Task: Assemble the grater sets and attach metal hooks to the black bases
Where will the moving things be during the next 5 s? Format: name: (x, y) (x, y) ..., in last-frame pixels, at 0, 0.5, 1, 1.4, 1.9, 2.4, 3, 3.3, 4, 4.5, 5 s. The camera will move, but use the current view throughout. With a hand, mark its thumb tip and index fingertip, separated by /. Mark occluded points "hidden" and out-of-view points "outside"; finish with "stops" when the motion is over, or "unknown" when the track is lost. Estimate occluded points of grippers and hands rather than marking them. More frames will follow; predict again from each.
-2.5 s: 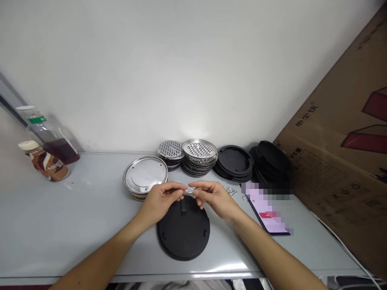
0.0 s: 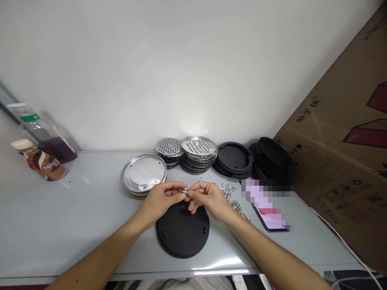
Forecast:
small metal hook: (184, 192) (185, 192) (186, 193) (187, 196) (188, 196) (189, 195) (188, 195) (188, 198) (186, 200) (183, 198) (182, 196)
left hand: (186, 195)/(187, 186) (188, 197)/(187, 187) (186, 196)/(189, 188) (186, 197)/(192, 191) (186, 199)/(193, 194) (187, 199)/(194, 191) (189, 199)/(194, 192) (188, 202)/(196, 194) (183, 197)/(190, 196) (187, 198)/(187, 198) (185, 194)/(185, 195)
right hand: (188, 192)/(189, 194) (189, 191)/(189, 194) (190, 192)/(187, 199) (190, 195)/(189, 197) (191, 194)/(192, 198) (193, 194)/(190, 195) (193, 196)/(184, 193) (193, 198)/(186, 198) (191, 198)/(189, 200) (190, 198)/(188, 199) (190, 201)/(184, 198)

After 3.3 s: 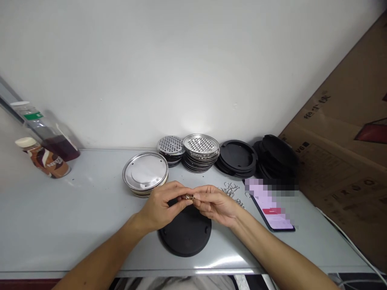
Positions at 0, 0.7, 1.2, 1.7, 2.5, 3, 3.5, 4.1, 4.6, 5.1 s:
small metal hook: (189, 197) (187, 198) (185, 197) (184, 195) (185, 200) (184, 200) (188, 193) (188, 189) (192, 195) (188, 187)
left hand: (190, 201)/(198, 193) (185, 195)/(191, 195) (188, 196)/(189, 197) (186, 193)/(187, 193) (186, 200)/(186, 198) (186, 199)/(185, 199) (185, 194)/(187, 191) (188, 192)/(190, 186) (186, 193)/(191, 189) (183, 189)/(186, 188)
right hand: (195, 197)/(188, 197) (193, 197)/(191, 198) (192, 197)/(189, 198) (192, 200)/(186, 196) (194, 205)/(185, 200) (198, 206)/(187, 197) (199, 192)/(195, 189) (193, 190)/(191, 188) (189, 197)/(185, 184) (192, 190)/(187, 189)

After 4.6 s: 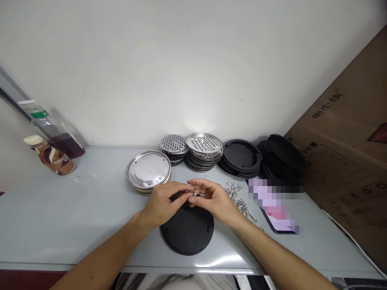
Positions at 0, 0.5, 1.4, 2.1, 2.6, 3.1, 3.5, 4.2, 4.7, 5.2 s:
small metal hook: (195, 195) (190, 187) (187, 191) (186, 190) (186, 191) (186, 191) (189, 191) (194, 189) stops
left hand: (189, 192)/(194, 189) (185, 189)/(189, 188) (180, 191)/(186, 190) (179, 194)/(188, 192) (181, 201)/(187, 190) (180, 202)/(186, 192) (179, 201)/(188, 190) (182, 199)/(187, 191) stops
right hand: (192, 197)/(188, 184) (195, 190)/(190, 189) (194, 192)/(187, 192) (194, 194)/(184, 194) (194, 194)/(184, 193) (194, 194)/(185, 195) (197, 194)/(191, 196) (201, 190)/(196, 189) (201, 188)/(195, 186) (200, 188)/(197, 189)

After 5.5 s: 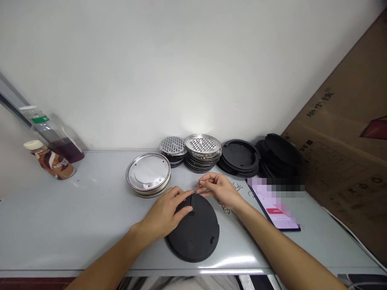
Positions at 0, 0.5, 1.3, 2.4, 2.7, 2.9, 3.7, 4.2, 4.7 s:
black round base with perforated steel cover: (192, 227) (203, 218) (203, 215) (195, 220) (189, 228) (186, 231) (155, 241) (99, 207) (112, 182)
small metal hook: (198, 185) (216, 179) (216, 178) (190, 187) (191, 191) (190, 193) (167, 203) hidden hidden
left hand: (190, 207)/(195, 192) (201, 243)/(204, 196) (191, 211)/(194, 192) (188, 264)/(194, 204) (183, 275)/(187, 212) (183, 285)/(186, 214) (156, 283)/(160, 225) (96, 227)/(103, 196) unknown
right hand: (199, 181)/(201, 181) (214, 170)/(214, 170) (215, 173)/(213, 168) (208, 251)/(197, 194) (195, 278)/(194, 209) (194, 279)/(192, 212) (198, 249)/(193, 212) (197, 244)/(191, 212) (192, 248)/(183, 216)

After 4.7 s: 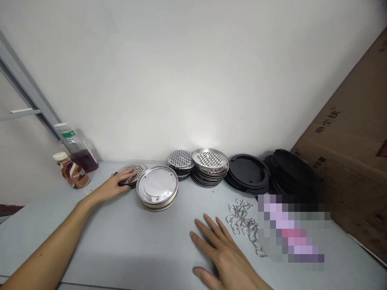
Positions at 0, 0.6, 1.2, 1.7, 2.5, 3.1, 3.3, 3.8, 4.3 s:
black round base with perforated steel cover: (123, 194) (135, 173) stops
shiny silver round tray: (157, 184) (157, 184) (158, 184) (157, 183) (197, 233) stops

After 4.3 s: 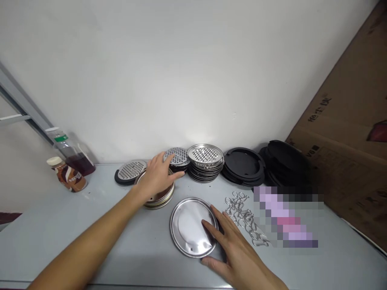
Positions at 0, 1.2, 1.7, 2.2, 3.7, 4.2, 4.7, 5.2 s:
perforated steel grater disc: (176, 156) (181, 199) (188, 215) (191, 221) (195, 228) (193, 220) (193, 224) (193, 225)
left hand: (183, 173)/(175, 156) (181, 218)/(181, 188) (187, 243)/(191, 206) (190, 245)/(192, 211) (190, 240)/(195, 220) (185, 227)/(193, 217) (187, 234)/(193, 218) (189, 238)/(194, 222)
right hand: (206, 261)/(204, 222) (208, 257)/(214, 208) (208, 258)/(207, 214) (208, 259)/(207, 217) (207, 256)/(209, 221) (209, 255)/(206, 218) (209, 255)/(207, 215) (209, 256)/(210, 211)

